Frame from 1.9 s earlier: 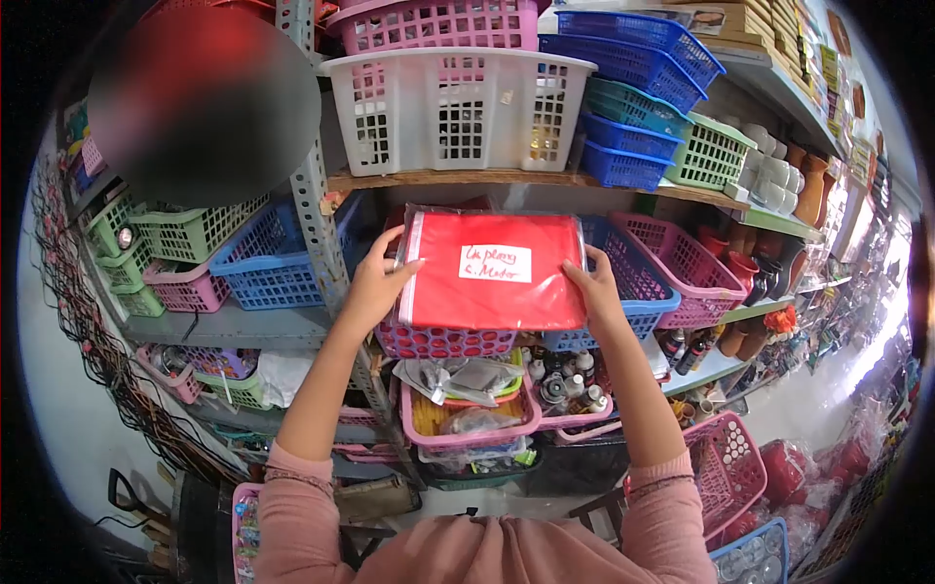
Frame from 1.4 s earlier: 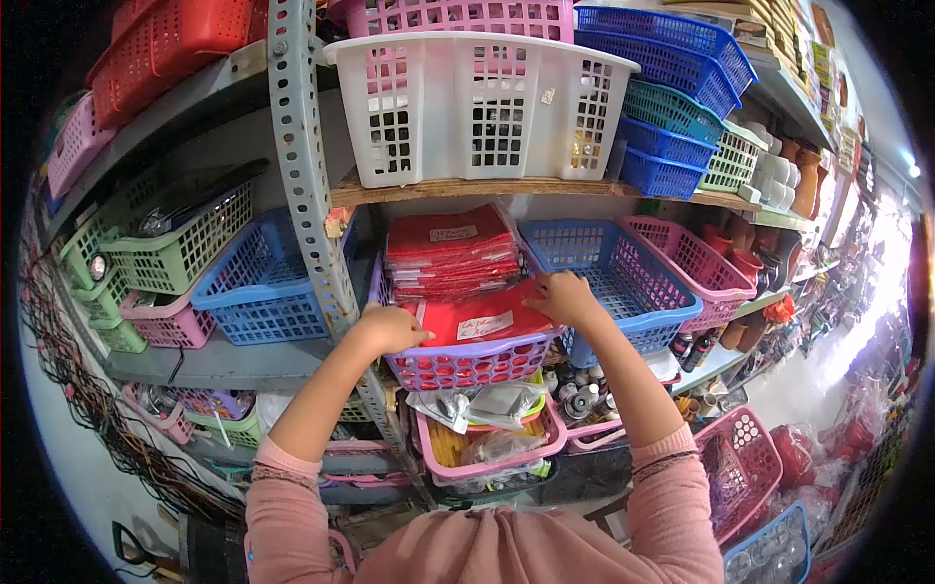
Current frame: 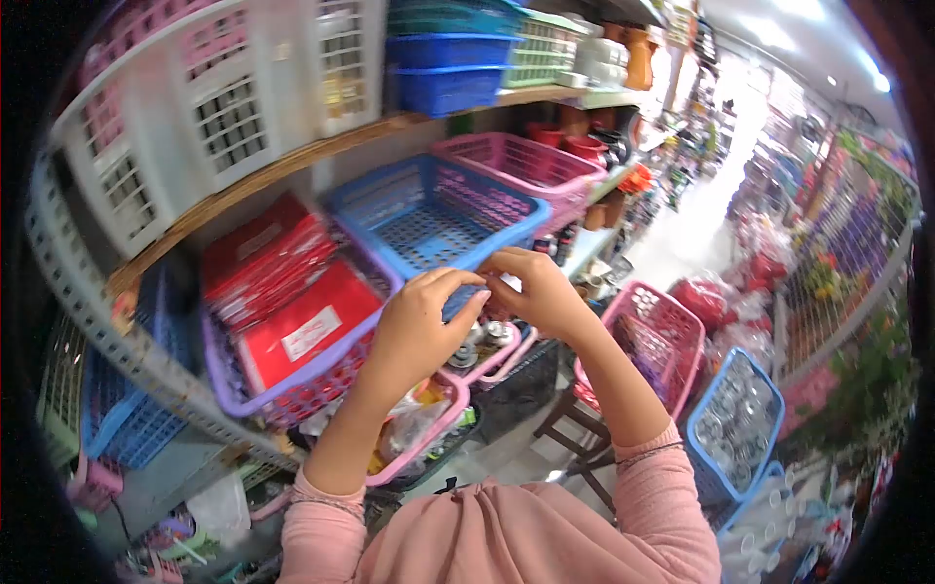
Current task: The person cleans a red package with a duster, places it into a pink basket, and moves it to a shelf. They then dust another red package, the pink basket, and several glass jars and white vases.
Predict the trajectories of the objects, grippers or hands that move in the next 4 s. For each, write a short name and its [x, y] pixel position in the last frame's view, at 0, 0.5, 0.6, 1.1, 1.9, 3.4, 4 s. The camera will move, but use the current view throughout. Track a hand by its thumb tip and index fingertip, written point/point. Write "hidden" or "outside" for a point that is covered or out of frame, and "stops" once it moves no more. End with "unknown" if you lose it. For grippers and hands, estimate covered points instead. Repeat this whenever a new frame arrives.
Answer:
red package with white label: hidden [619, 391] [619, 391] [619, 391] [616, 395] [661, 358] [670, 346]
purple and brown feather duster: [646, 365] [658, 362] [652, 365] [674, 345] [716, 350] [736, 354] [729, 342]
left hand: [481, 299]/[478, 283] [634, 360]/[630, 358] [636, 369]/[630, 367] [610, 381]/[613, 371] [599, 382]/[594, 351] [650, 343]/[654, 337] [655, 335]/[657, 322]
right hand: [492, 284]/[489, 277] [670, 373]/[674, 376] [665, 394]/[672, 397] [676, 390]/[684, 390] [707, 407]/[708, 403] [715, 413]/[717, 411] [687, 405]/[698, 402]

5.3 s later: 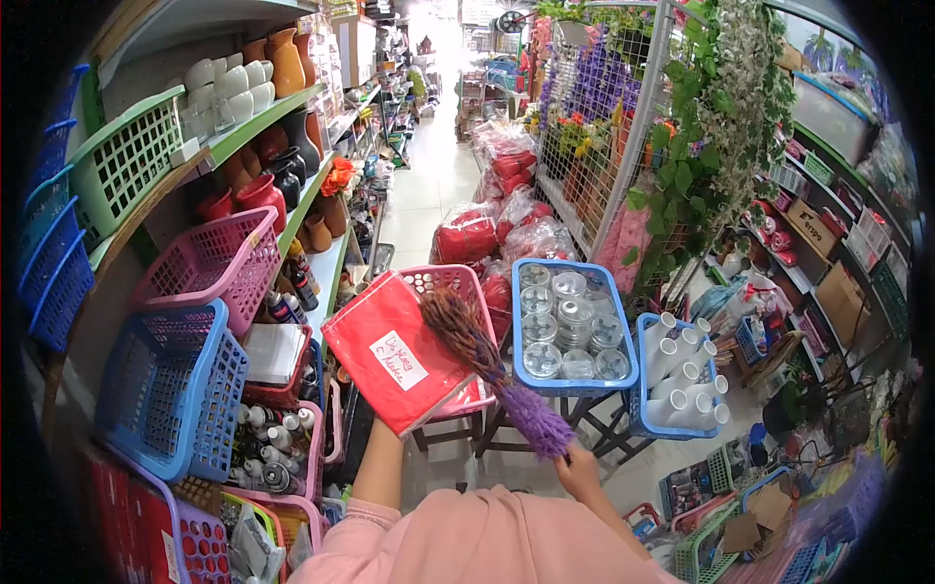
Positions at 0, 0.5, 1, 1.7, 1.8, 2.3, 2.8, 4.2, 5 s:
purple and brown feather duster: [504, 383] [521, 386] [495, 395] [523, 380] [485, 411] [497, 428] [536, 382] [545, 395] [495, 409]
right hand: [555, 454]/[562, 452] [561, 458]/[570, 456] [544, 463]/[554, 463] [555, 457]/[563, 455] [551, 466]/[561, 462] [568, 474]/[578, 470] [579, 460]/[589, 453] [584, 467]/[594, 464] [547, 475]/[555, 470]

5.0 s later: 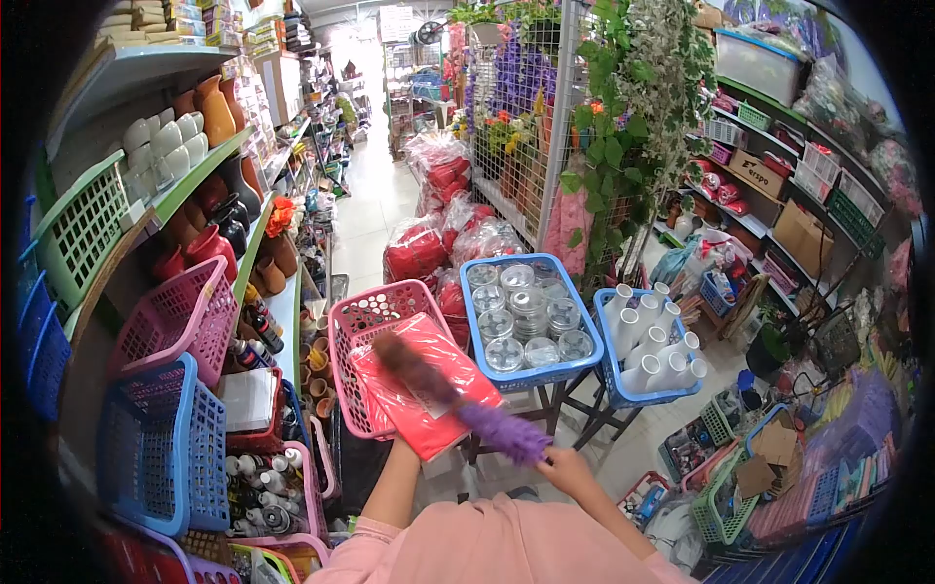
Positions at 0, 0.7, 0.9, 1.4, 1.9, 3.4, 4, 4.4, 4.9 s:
red package with white label: hidden hidden hidden [484, 396] [457, 391] [433, 401] [436, 407] [444, 408] [407, 392]
purple and brown feather duster: [467, 410] [489, 344] [523, 331] [566, 290] [364, 375] [468, 390] [465, 379] [427, 392] [449, 384]
right hand: [534, 463]/[540, 457] [533, 420]/[542, 419] [542, 405]/[546, 414] [529, 401]/[541, 388] [466, 437]/[461, 418] [548, 435]/[552, 431] [544, 428]/[550, 422] [522, 422]/[531, 417] [522, 435]/[529, 430]

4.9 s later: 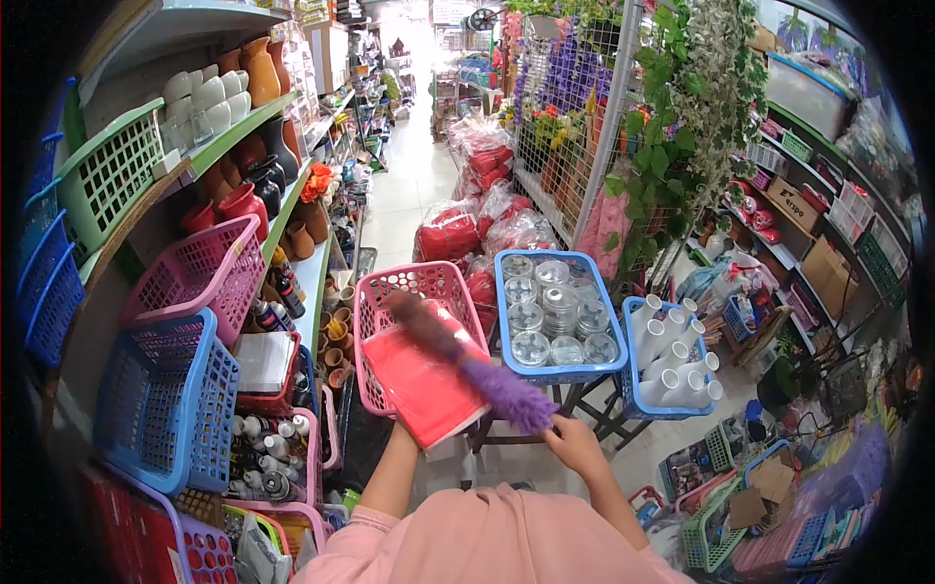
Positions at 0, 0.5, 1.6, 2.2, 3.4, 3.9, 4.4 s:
red package with white label: [430, 374] [417, 367] hidden hidden [371, 524] [297, 567] [145, 572]
purple and brown feather duster: [476, 371] [469, 383] [444, 418] [429, 334] [405, 346] stops
right hand: [541, 432]/[547, 427] [533, 449]/[536, 441] [534, 452]/[534, 443] [487, 376]/[493, 367] [409, 454]/[391, 461] [302, 479]/[282, 470] [132, 489]/[128, 487]

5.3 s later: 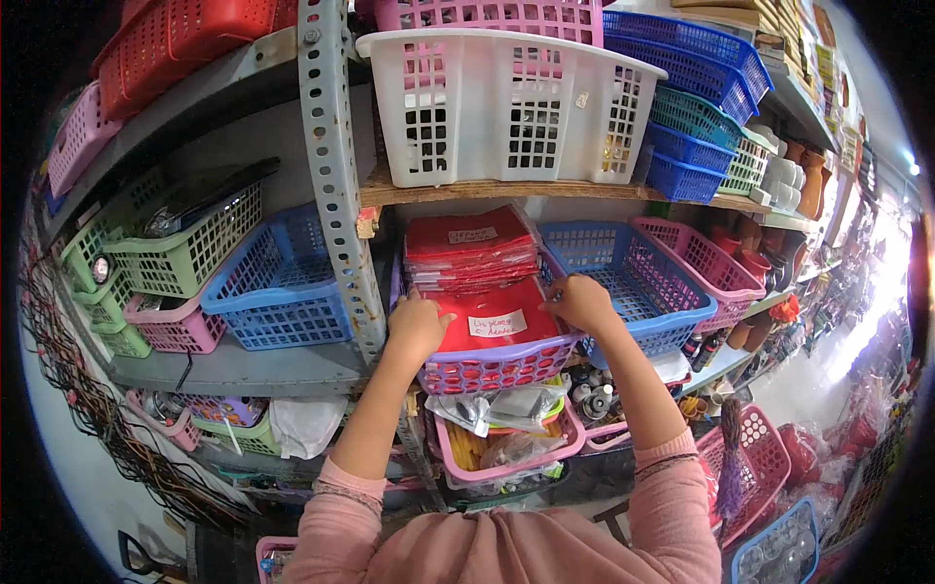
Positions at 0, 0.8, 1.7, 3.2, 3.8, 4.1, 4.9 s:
red package with white label: [738, 498] [738, 498] [738, 498] [738, 498] [720, 492] [721, 491] [815, 417]
purple and brown feather duster: [729, 470] [729, 470] [729, 470] [728, 465] [772, 481] [769, 482] [814, 475]
left hand: [449, 315]/[436, 310] [458, 353]/[443, 325] [456, 353]/[441, 324] [713, 486]/[715, 484] [696, 497]/[716, 482] [697, 493]/[714, 479] [780, 423]/[784, 414]
right hand: [544, 308]/[555, 297] [553, 309]/[553, 310] [540, 304]/[538, 296] [716, 523]/[723, 522] [737, 520]/[737, 524] [735, 521]/[735, 525] [765, 495]/[761, 503]

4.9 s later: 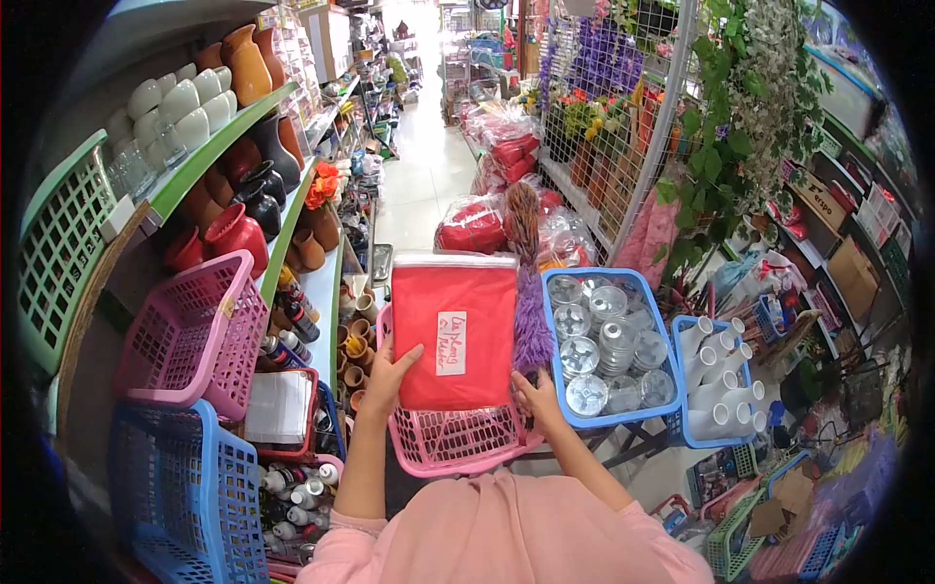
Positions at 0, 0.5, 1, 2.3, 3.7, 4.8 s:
red package with white label: [453, 334] [484, 372] [548, 422] hidden hidden hidden
purple and brown feather duster: [529, 285] [562, 272] [621, 321] [531, 474] [532, 508] [539, 451]
left hand: [422, 348]/[413, 324] [472, 398]/[469, 377] unknown
right hand: [511, 380]/[517, 373] [571, 377]/[580, 359] [616, 418]/[617, 411] [618, 479]/[621, 470] [626, 487]/[623, 479] [624, 471]/[620, 463]

